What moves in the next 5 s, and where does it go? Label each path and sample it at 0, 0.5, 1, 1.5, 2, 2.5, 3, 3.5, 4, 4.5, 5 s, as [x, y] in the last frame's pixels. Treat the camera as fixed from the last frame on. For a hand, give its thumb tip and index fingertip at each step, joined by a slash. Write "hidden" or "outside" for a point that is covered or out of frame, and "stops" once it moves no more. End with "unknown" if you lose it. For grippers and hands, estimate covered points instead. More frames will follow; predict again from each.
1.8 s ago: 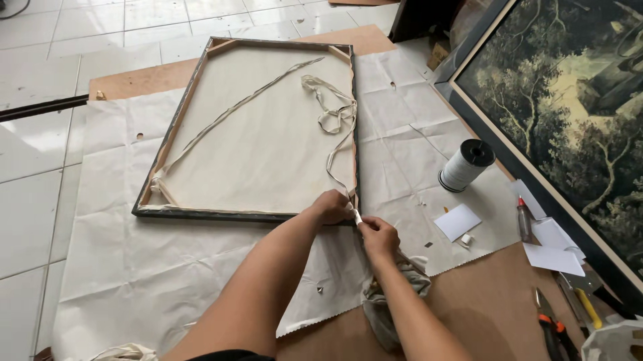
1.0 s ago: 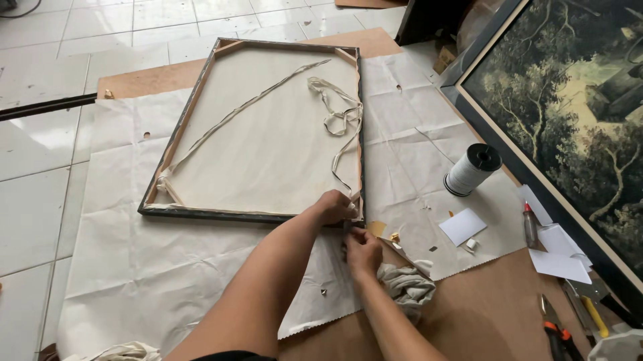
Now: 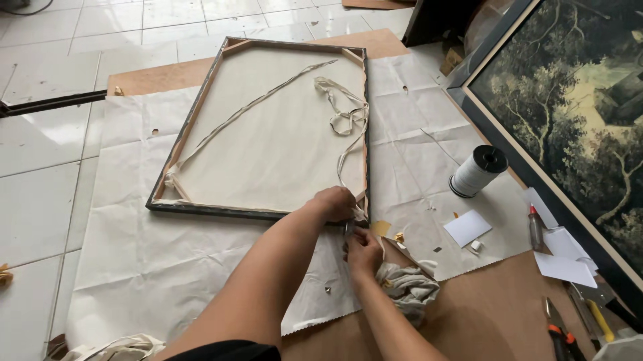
stretched canvas on wooden frame: [276, 129] [276, 129] [276, 129] [276, 129] [276, 129] [279, 130] [301, 132] stops
flat metal cutter blade: [350, 230] [342, 233] [341, 231] [342, 230] [317, 230] [326, 232] [363, 225] [346, 231] [345, 225] [338, 225] hidden
long trimmed canvas strips: [348, 122] [349, 123] [348, 123] [348, 124] [347, 123] [348, 125] [370, 119] stops
left hand: [353, 213]/[358, 208] [353, 211]/[354, 205] [353, 209]/[354, 203] [351, 207]/[353, 202] [348, 194]/[350, 188] [292, 224]/[293, 212] [374, 210]/[371, 208] [370, 201]/[367, 207] [368, 189]/[367, 195] [363, 189]/[362, 195] [359, 174]/[361, 182]
right hand: [347, 235]/[351, 229] [343, 242]/[345, 235] [342, 239]/[345, 233] [343, 237]/[345, 231] [316, 229]/[320, 223] [324, 230]/[331, 226] [362, 226]/[368, 222] [349, 231]/[344, 232] [345, 228]/[348, 224] [336, 229]/[338, 225] [305, 236]/[306, 233]

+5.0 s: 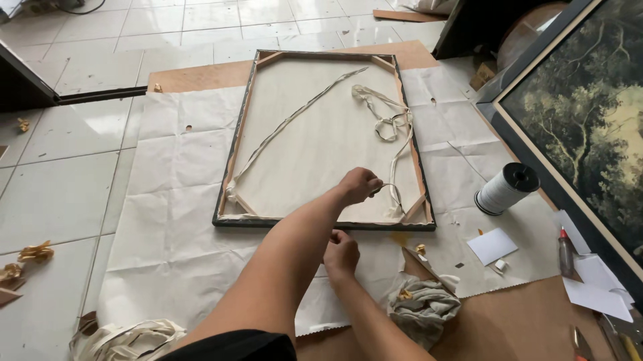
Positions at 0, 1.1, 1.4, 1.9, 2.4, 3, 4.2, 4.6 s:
flat metal cutter blade: hidden [317, 231] [334, 227] [335, 228] [322, 232] [333, 227] [325, 227] [316, 234]
left hand: [379, 182]/[380, 190] [332, 210]/[333, 207] stops
right hand: [322, 239]/[323, 235] [315, 235]/[319, 231] [330, 233]/[336, 229] [334, 232]/[337, 227] [319, 237]/[324, 233] [332, 233]/[335, 228] [321, 234]/[326, 229] [315, 234]/[319, 230]

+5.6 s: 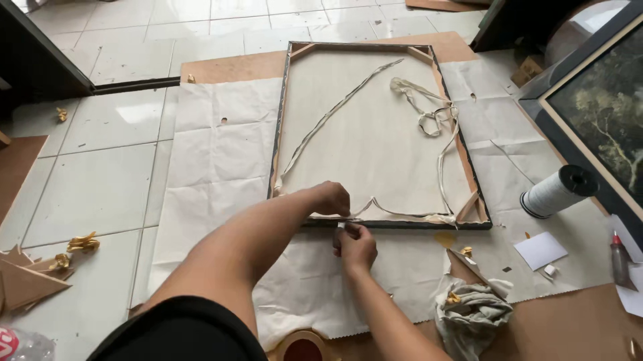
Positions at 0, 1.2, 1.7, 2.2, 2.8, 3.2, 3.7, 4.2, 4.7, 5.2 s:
flat metal cutter blade: [340, 229] [368, 222] [342, 236] [339, 237] [329, 233] [330, 231] [328, 230] [328, 230] [311, 234] [311, 231]
left hand: [348, 213]/[348, 209] [373, 211]/[376, 200] [371, 203]/[373, 192] [373, 202]/[374, 188] [354, 185]/[353, 178] [327, 213]/[331, 207] [336, 219]/[339, 217] [341, 213]/[337, 215] [342, 204]/[340, 207] [329, 193]/[325, 193]
right hand: [337, 230]/[344, 227] [366, 226]/[373, 222] [341, 235]/[347, 232] [338, 235]/[343, 230] [327, 236]/[332, 231] [326, 231]/[333, 227] [326, 231]/[331, 227] [328, 229]/[330, 225] [311, 236]/[313, 233] [310, 235]/[316, 229]

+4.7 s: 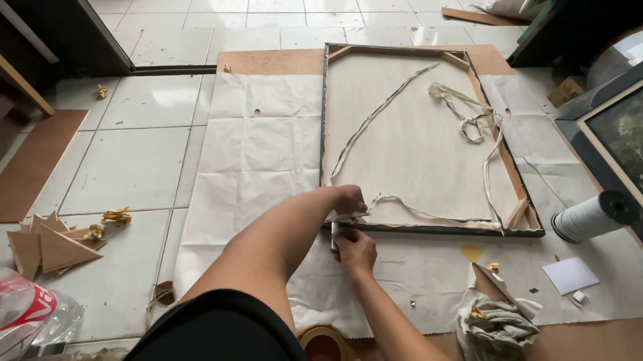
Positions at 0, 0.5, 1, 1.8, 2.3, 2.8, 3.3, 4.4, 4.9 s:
flat metal cutter blade: [335, 234] [335, 231] [332, 229] [310, 243] [318, 251] [283, 289] stops
long trimmed canvas strips: [475, 129] [472, 128] [474, 131] [474, 135] [471, 135] [477, 147] [500, 145] [470, 111] [427, 109]
left hand: [366, 208]/[363, 211] [355, 195]/[350, 195] [325, 225]/[328, 215] [327, 213]/[326, 209] [309, 208]/[309, 206] [304, 207]/[307, 204] [335, 118]/[333, 115] [343, 170]/[333, 150] [346, 171]/[347, 171]
right hand: [336, 236]/[336, 233] [335, 235]/[340, 229] [330, 236]/[336, 231] [315, 236]/[324, 228] [326, 258]/[324, 247] [308, 228]/[308, 225] [478, 201]/[484, 203] [459, 146]/[468, 127] [386, 161]/[380, 155]

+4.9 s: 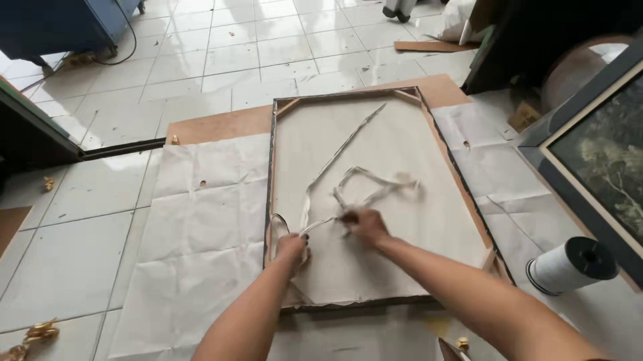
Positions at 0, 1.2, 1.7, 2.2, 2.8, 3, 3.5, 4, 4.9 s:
stretched canvas on wooden frame: [367, 193] [367, 193] [367, 193] [361, 201] [284, 229] [257, 231] [270, 225] [244, 269] [174, 335]
long trimmed canvas strips: [342, 201] outside outside stops
left hand: [306, 239]/[308, 238] outside outside/[114, 318] [244, 306]/[247, 299] [229, 319]/[216, 331] [212, 332]/[201, 346] [181, 302]/[167, 298] [164, 331]/[155, 310] outside
right hand: [342, 228]/[335, 222] [158, 328]/[139, 327] [185, 360]/[154, 335] [389, 325]/[392, 298] [266, 304]/[265, 299] [324, 281]/[317, 276] [326, 288]/[329, 271] [267, 335]/[268, 320] outside/[5, 342]

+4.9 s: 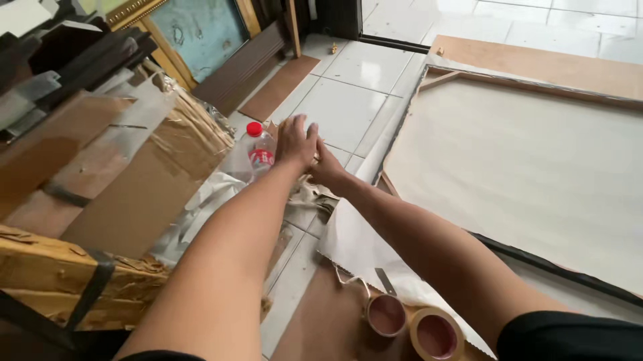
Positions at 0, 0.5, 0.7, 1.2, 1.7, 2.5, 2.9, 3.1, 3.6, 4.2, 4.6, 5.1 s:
stretched canvas on wooden frame: [527, 165] [527, 165] [527, 165] [575, 184] [593, 182] [610, 203] stops
wide roll of tan tape: [436, 336] [436, 336] [436, 336] [436, 336] [436, 336] [523, 247] outside outside outside [640, 303] [632, 308] [640, 305]
left hand: [316, 122]/[307, 117] [342, 174]/[333, 176] [359, 175]/[354, 175] [450, 261]/[465, 237] [481, 270]/[493, 255] [523, 268]/[499, 260] [626, 301]/[610, 286] outside [612, 309]/[630, 295] [596, 305]/[608, 299] [606, 319]/[598, 303] [613, 316]/[604, 298]
right hand: [296, 170]/[307, 130] [317, 210]/[321, 198] [340, 205]/[337, 195] [462, 275]/[473, 293] [530, 256]/[523, 253] [499, 249]/[505, 249] outside/[636, 258] outside outside outside outside outside

